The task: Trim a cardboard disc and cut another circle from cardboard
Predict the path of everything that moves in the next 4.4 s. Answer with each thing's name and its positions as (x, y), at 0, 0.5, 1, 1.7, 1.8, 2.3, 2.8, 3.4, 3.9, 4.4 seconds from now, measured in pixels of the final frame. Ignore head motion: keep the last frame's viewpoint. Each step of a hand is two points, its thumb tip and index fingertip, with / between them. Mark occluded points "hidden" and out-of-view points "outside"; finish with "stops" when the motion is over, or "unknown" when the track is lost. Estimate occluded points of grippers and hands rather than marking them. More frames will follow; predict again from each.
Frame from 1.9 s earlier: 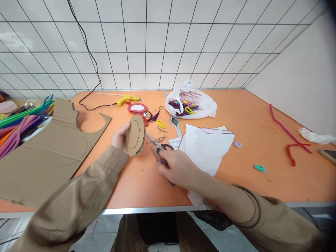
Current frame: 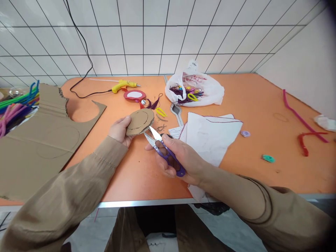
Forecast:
purple-handled thread snips: (165, 151) (164, 152) (165, 148) (165, 142) (165, 142) (163, 145) (166, 144) (168, 140) stops
left hand: (130, 117)/(137, 113) (135, 117)/(137, 114) (134, 119)/(135, 113) (139, 119)/(136, 113) (139, 120)/(136, 114) (138, 119)/(136, 114) (138, 120)/(137, 114) (141, 121)/(138, 114) stops
right hand: (160, 132)/(146, 147) (156, 137)/(155, 149) (160, 136)/(151, 149) (160, 144)/(163, 149) (160, 145)/(164, 149) (158, 149)/(160, 150) (163, 145)/(164, 152) (164, 142)/(163, 144) (166, 140)/(169, 148) (165, 139)/(168, 146)

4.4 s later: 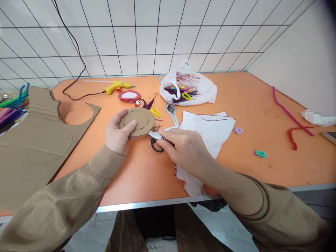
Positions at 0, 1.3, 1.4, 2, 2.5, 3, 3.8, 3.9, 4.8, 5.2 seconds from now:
brown cardboard disc: (137, 122) (134, 120) (135, 120) (131, 115) (134, 111) (132, 117) (133, 118) (134, 118) (141, 119) (139, 119)
purple-handled thread snips: (165, 139) (162, 138) (163, 137) (170, 138) (168, 138) (161, 144) (161, 140) (161, 140) (172, 139) (166, 140)
left hand: (137, 121)/(129, 110) (137, 121)/(127, 107) (136, 118)/(127, 108) (123, 109)/(118, 94) (129, 113)/(133, 104) (141, 122)/(139, 116) (145, 123)/(141, 120) (145, 125)/(141, 120) (150, 129)/(147, 118) (148, 127)/(144, 118)
right hand: (160, 139)/(163, 146) (155, 138)/(160, 146) (155, 136)/(160, 144) (160, 132)/(160, 143) (160, 126)/(152, 135) (152, 133)/(149, 141) (151, 133)/(152, 142) (152, 134)/(154, 142) (161, 137)/(164, 146) (157, 136)/(160, 145)

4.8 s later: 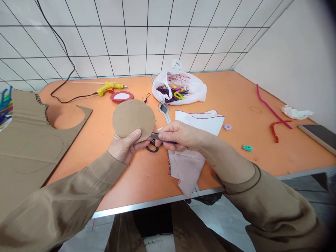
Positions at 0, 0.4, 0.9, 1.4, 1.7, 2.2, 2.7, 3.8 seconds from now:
brown cardboard disc: (134, 121) (131, 121) (127, 120) (127, 117) (125, 119) (127, 115) (130, 118) (128, 116)
purple-handled thread snips: (164, 139) (159, 140) (155, 141) (157, 139) (154, 140) (158, 136) (161, 139) (157, 140)
left hand: (143, 130)/(140, 120) (141, 128)/(137, 119) (139, 125)/(134, 122) (142, 129)/(136, 120) (140, 128)/(137, 122) (132, 122)/(129, 113) (136, 126)/(130, 109) (134, 123)/(128, 112)
right hand: (154, 138)/(158, 147) (150, 137)/(153, 146) (145, 134)/(148, 144) (147, 132)/(150, 141) (144, 133)/(146, 143) (149, 129)/(151, 139) (151, 135)/(155, 146) (146, 132)/(148, 142)

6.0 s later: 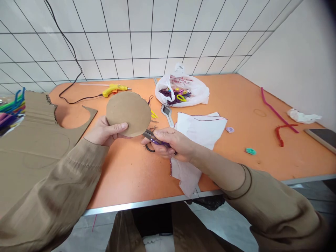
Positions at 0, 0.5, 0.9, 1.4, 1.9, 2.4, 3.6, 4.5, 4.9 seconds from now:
left hand: (131, 123)/(130, 115) (134, 123)/(132, 112) (134, 126)/(129, 107) (136, 124)/(138, 111) (141, 124)/(141, 117) (140, 125)/(139, 112) (140, 127)/(140, 117) (139, 130)/(140, 120) (143, 125)/(146, 124)
right hand: (151, 131)/(146, 145) (152, 128)/(152, 141) (151, 132)/(153, 143) (152, 127)/(152, 139) (149, 132)/(151, 142) stops

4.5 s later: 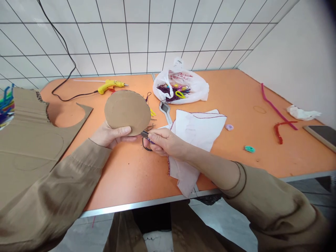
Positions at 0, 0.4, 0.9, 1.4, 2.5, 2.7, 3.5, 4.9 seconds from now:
brown cardboard disc: (128, 113) (128, 112) (129, 112) (130, 114) (128, 119) (136, 125) (139, 121) (143, 124)
purple-handled thread snips: (153, 139) (152, 139) (152, 139) (152, 139) (160, 126) (161, 129) (164, 126) (161, 132)
left hand: (135, 129)/(136, 118) (139, 124)/(143, 122) (139, 126)/(142, 124) (138, 128)/(141, 123) (131, 124)/(138, 126) (136, 129)/(146, 133) (131, 123)/(140, 126) (146, 134)/(144, 143)
right hand: (145, 134)/(148, 145) (145, 133)/(147, 143) (145, 134)/(147, 145) (145, 135)/(149, 147) (150, 134)/(149, 132) (153, 136)/(147, 123) (154, 128)/(149, 123) (148, 138)/(150, 131)

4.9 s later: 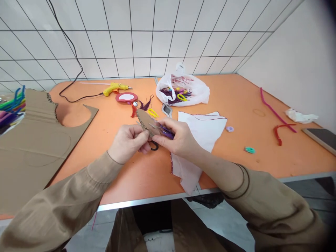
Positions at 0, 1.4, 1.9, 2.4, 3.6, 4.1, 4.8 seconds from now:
brown cardboard disc: (149, 123) (129, 123) (129, 125) (126, 124) (127, 124) (130, 126) (130, 120)
left hand: (151, 133)/(150, 142) (124, 121)/(132, 115) (124, 121)/(133, 115) (124, 119)/(132, 113) (123, 119)/(130, 111) (127, 120)/(130, 109) (130, 119)/(130, 107)
right hand: (153, 137)/(155, 131) (161, 129)/(164, 140) (163, 132)/(173, 143) (161, 132)/(165, 140) (164, 130)/(172, 141) (160, 134)/(169, 143) (158, 131)/(164, 140)

